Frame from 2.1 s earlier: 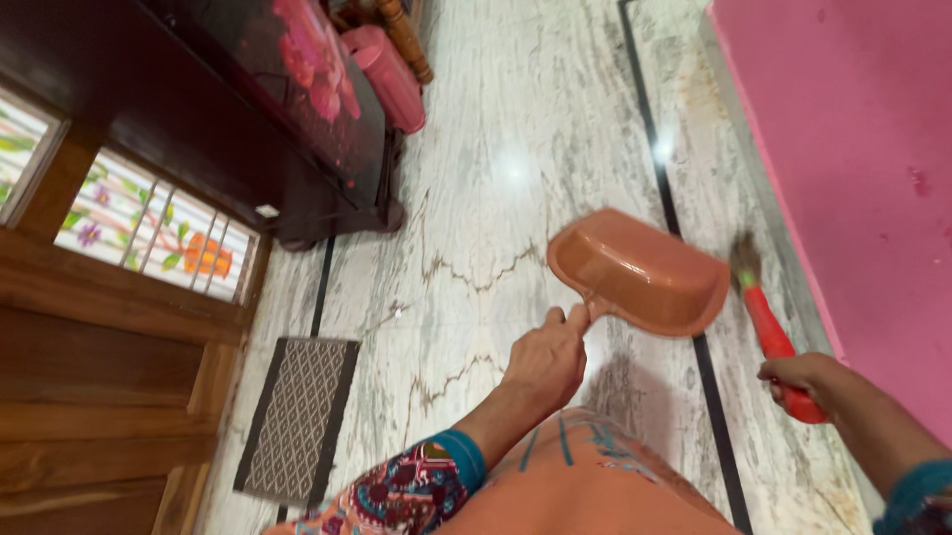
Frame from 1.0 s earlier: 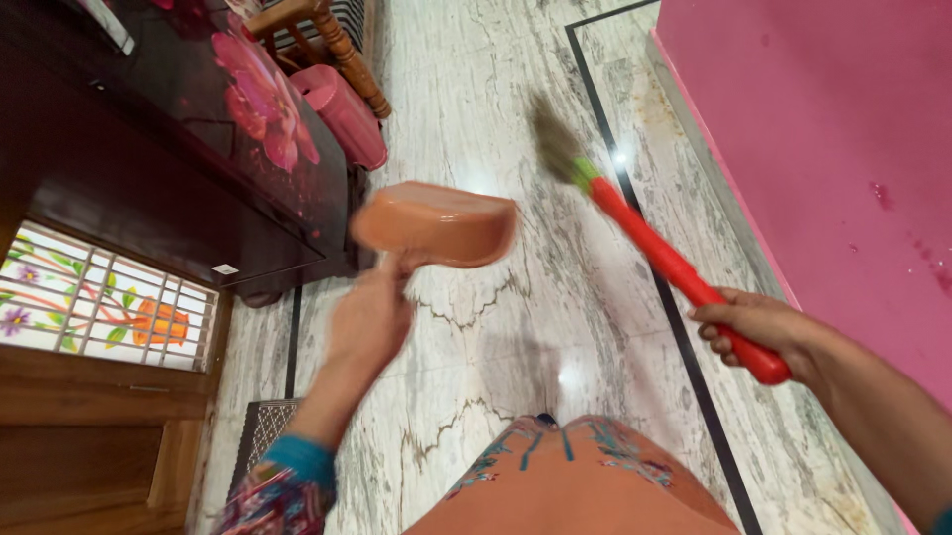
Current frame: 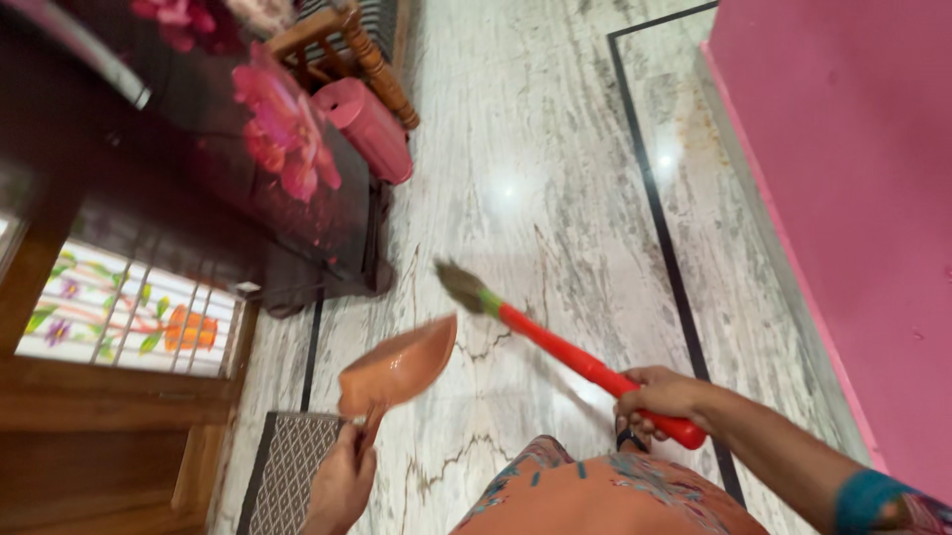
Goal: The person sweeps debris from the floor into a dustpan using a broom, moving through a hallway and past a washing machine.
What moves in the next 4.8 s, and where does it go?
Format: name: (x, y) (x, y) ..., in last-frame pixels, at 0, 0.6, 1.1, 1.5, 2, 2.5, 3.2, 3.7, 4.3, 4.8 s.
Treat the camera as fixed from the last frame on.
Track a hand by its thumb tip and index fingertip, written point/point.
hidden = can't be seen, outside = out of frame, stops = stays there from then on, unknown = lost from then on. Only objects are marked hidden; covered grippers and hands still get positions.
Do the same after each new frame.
orange-brown plastic dustpan: (397, 369) (666, 226) (449, 334) (340, 213) (572, 142) (408, 310) (448, 51) (503, 192) (352, 132) (546, 49)
grass broom with red handle: (538, 334) (786, 262) (609, 345) (520, 218) (695, 152) (580, 278) (596, 66) (662, 212) (543, 77) (672, 70)
left hand: (371, 449)/(362, 433) (594, 274)/(613, 241) (420, 369)/(438, 351) (308, 287)/(301, 278) (528, 196)/(541, 173) (395, 338)/(405, 321) (432, 115)/(427, 96) (487, 226)/(497, 204) (349, 173)/(336, 171) (518, 86)/(521, 76)
right hand: (621, 414)/(613, 400) (777, 309)/(786, 310) (663, 396)/(673, 395) (634, 300)/(618, 273) (691, 210)/(696, 212) (635, 307)/(638, 306) (677, 130)/(675, 123) (687, 247)/(699, 245) (627, 113)/(614, 104) (689, 118)/(694, 119)

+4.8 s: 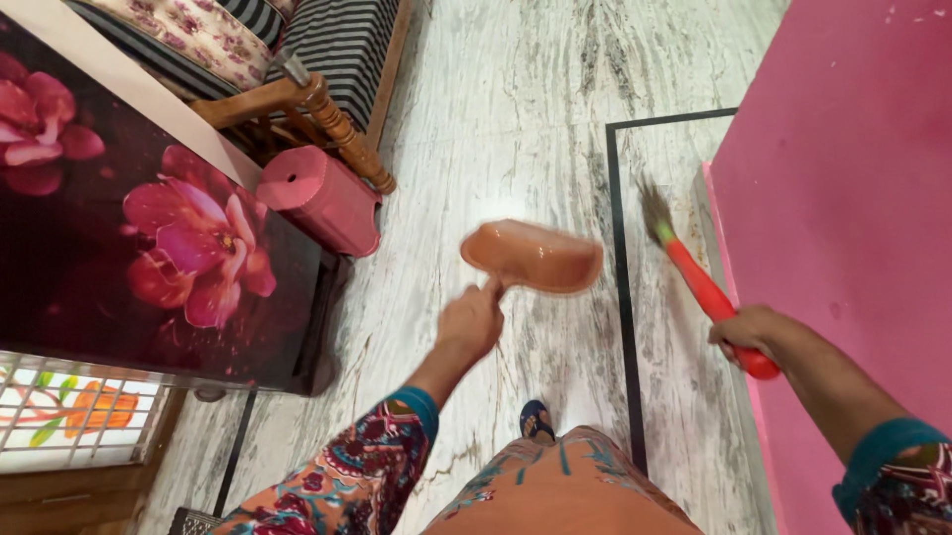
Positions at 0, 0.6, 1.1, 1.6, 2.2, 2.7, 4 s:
orange-brown plastic dustpan: (531, 259) (342, 342) (385, 122) (538, 208) (399, 109) (604, 100) outside
grass broom with red handle: (689, 269) (506, 364) (566, 151) (657, 239) (568, 85) (689, 112) (670, 44)
left hand: (491, 305)/(497, 286) (319, 394)/(316, 378) (370, 190)/(369, 174) (516, 240)/(524, 225) (405, 157)/(389, 154) (578, 127)/(575, 123) (558, 15)/(568, 1)
right hand: (708, 336)/(714, 337) (570, 409)/(566, 410) (614, 226)/(618, 217) (698, 279)/(706, 276) (646, 121)/(634, 121) (706, 149)/(719, 147) (673, 80)/(680, 84)

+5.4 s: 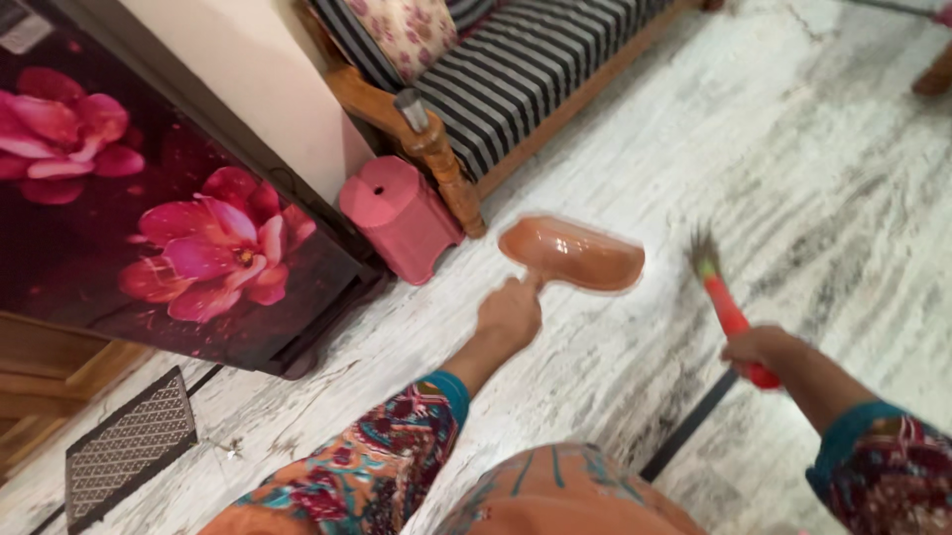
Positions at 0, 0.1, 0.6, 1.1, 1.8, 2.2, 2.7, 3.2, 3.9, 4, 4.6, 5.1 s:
orange-brown plastic dustpan: (571, 254) (571, 273) (434, 400) (473, 175) (473, 324) (394, 258) (594, 117) (528, 332) (521, 259) (541, 241) (478, 472) (435, 397)
grass broom with red handle: (723, 303) (717, 325) (579, 364) (608, 192) (614, 278) (598, 173) (670, 110) (612, 251) (590, 198) (607, 206) (530, 368) (471, 317)
left hand: (528, 292)/(538, 273) (527, 312)/(552, 276) (406, 431)/(412, 420) (443, 242)/(440, 228) (458, 353)/(459, 346) (375, 283)/(365, 289) (568, 149)/(573, 141) (536, 356)/(529, 353) (528, 308)/(517, 293) (542, 287)/(533, 275) (493, 525)/(487, 492) (450, 462)/(441, 432)
right hand: (707, 345)/(717, 346) (713, 367)/(723, 369) (645, 399)/(653, 398) (713, 236)/(716, 229) (674, 301)/(680, 292) (697, 170)/(692, 167) (707, 135)/(721, 136) (665, 257)/(667, 250) (721, 165)/(696, 158) (712, 199)/(699, 190) (572, 364)/(575, 356) (544, 308)/(535, 297)

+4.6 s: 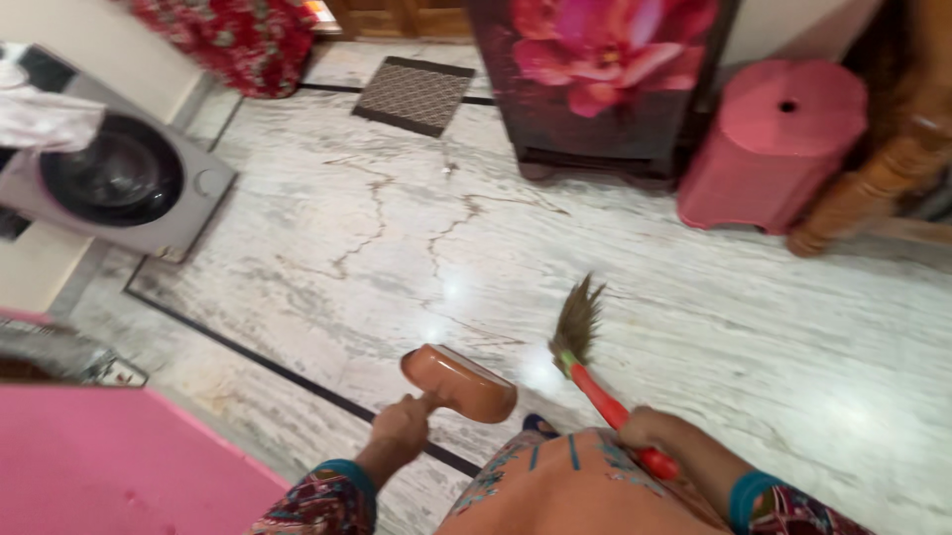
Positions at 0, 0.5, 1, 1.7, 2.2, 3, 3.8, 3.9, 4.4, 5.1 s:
orange-brown plastic dustpan: (458, 383) (500, 318) (492, 317) (233, 358) (376, 421) (301, 251) (376, 282) (352, 231) (229, 307) (302, 320)
grass broom with red handle: (592, 389) (618, 303) (593, 376) (406, 261) (445, 346) (402, 230) (486, 234) (476, 202) (328, 249) (406, 266)
left hand: (417, 421)/(444, 400) (441, 368)/(467, 342) (445, 367)/(454, 348) (292, 405)/(270, 409) (396, 423)/(410, 422) (337, 279)/(336, 289) (405, 297)/(399, 304) (387, 257)/(382, 264) (292, 332)/(276, 340) (323, 345)/(320, 350)
right hand: (619, 441)/(631, 441) (676, 397)/(685, 377) (610, 397)/(618, 399) (475, 265)/(467, 249) (485, 321)/(486, 323) (459, 217)/(448, 208) (528, 220)/(528, 220) (514, 200)/(515, 197) (392, 234)/(377, 232) (434, 266)/(442, 260)

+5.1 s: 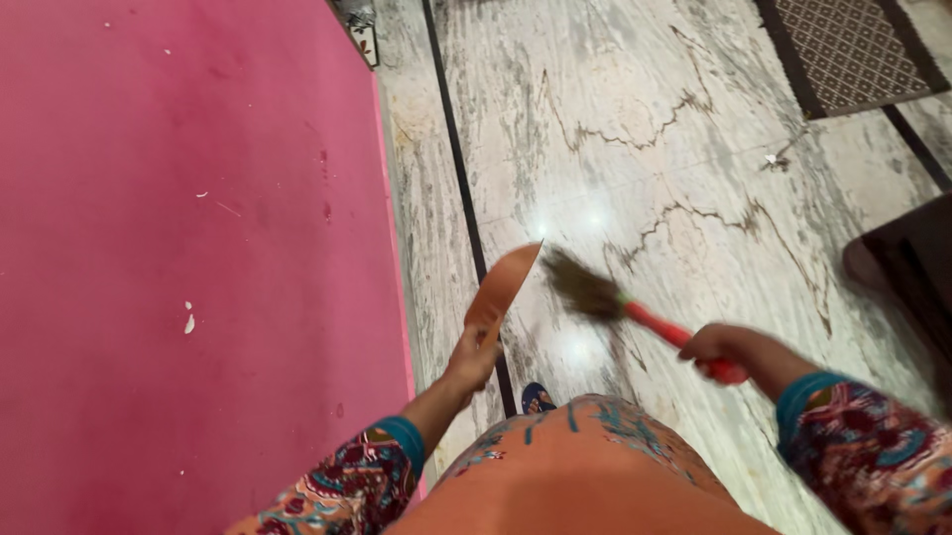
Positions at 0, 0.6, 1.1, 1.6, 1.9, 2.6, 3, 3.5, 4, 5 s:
orange-brown plastic dustpan: (501, 288) (362, 140) (397, 304) (443, 236) (327, 112) (438, 239) (483, 116) (355, 142) (394, 158) (343, 127)
grass broom with red handle: (647, 318) (520, 225) (473, 342) (655, 270) (521, 153) (535, 242) (630, 153) (418, 129) (495, 182) (374, 95)
left hand: (497, 344)/(489, 333) (376, 247)/(365, 224) (409, 326)/(411, 340) (443, 290)/(438, 285) (359, 197)/(348, 188) (442, 271)/(440, 272) (475, 169)/(474, 164) (358, 178)/(356, 179) (393, 183)/(391, 188) (346, 141)/(342, 140)
right hand: (677, 357)/(694, 366) (559, 320)/(575, 273) (501, 369)/(506, 374) (666, 323)/(679, 320) (560, 233)/(573, 200) (555, 280)/(564, 280) (629, 197)/(640, 194) (451, 164)/(462, 152) (515, 214)/(520, 216) (396, 115)/(407, 122)

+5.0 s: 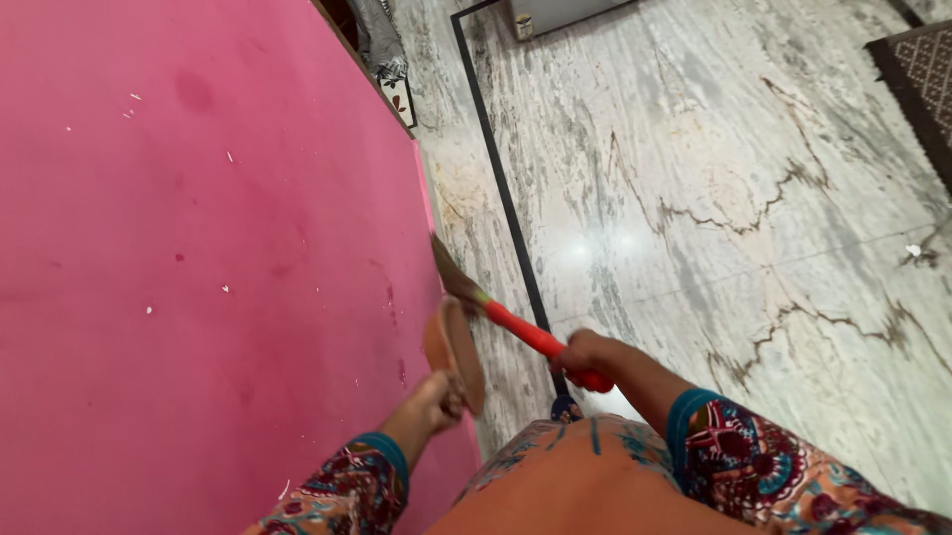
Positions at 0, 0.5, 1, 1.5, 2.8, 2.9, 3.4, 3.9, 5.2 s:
orange-brown plastic dustpan: (454, 354) (585, 242) (472, 137) (491, 248) (453, 164) (494, 191) (521, 74) (415, 16) (422, 27)
grass broom with red handle: (510, 321) (711, 294) (610, 105) (554, 241) (511, 183) (550, 206) (660, 131) (488, 56) (513, 38)
left hand: (459, 374)/(457, 380) (568, 313)/(563, 301) (495, 220)/(478, 208) (500, 286)/(500, 293) (468, 203)/(466, 208) (498, 220)/(498, 223) (515, 119)/(511, 119) (433, 71)/(430, 68) (435, 75)/(430, 76)
right hand: (554, 369)/(563, 367) (714, 346)/(724, 360) (646, 219)/(657, 188) (599, 271)/(605, 276) (541, 213)/(545, 216) (569, 228)/(571, 233) (644, 158)/(649, 159) (508, 101)/(512, 105) (530, 97)/(536, 90)

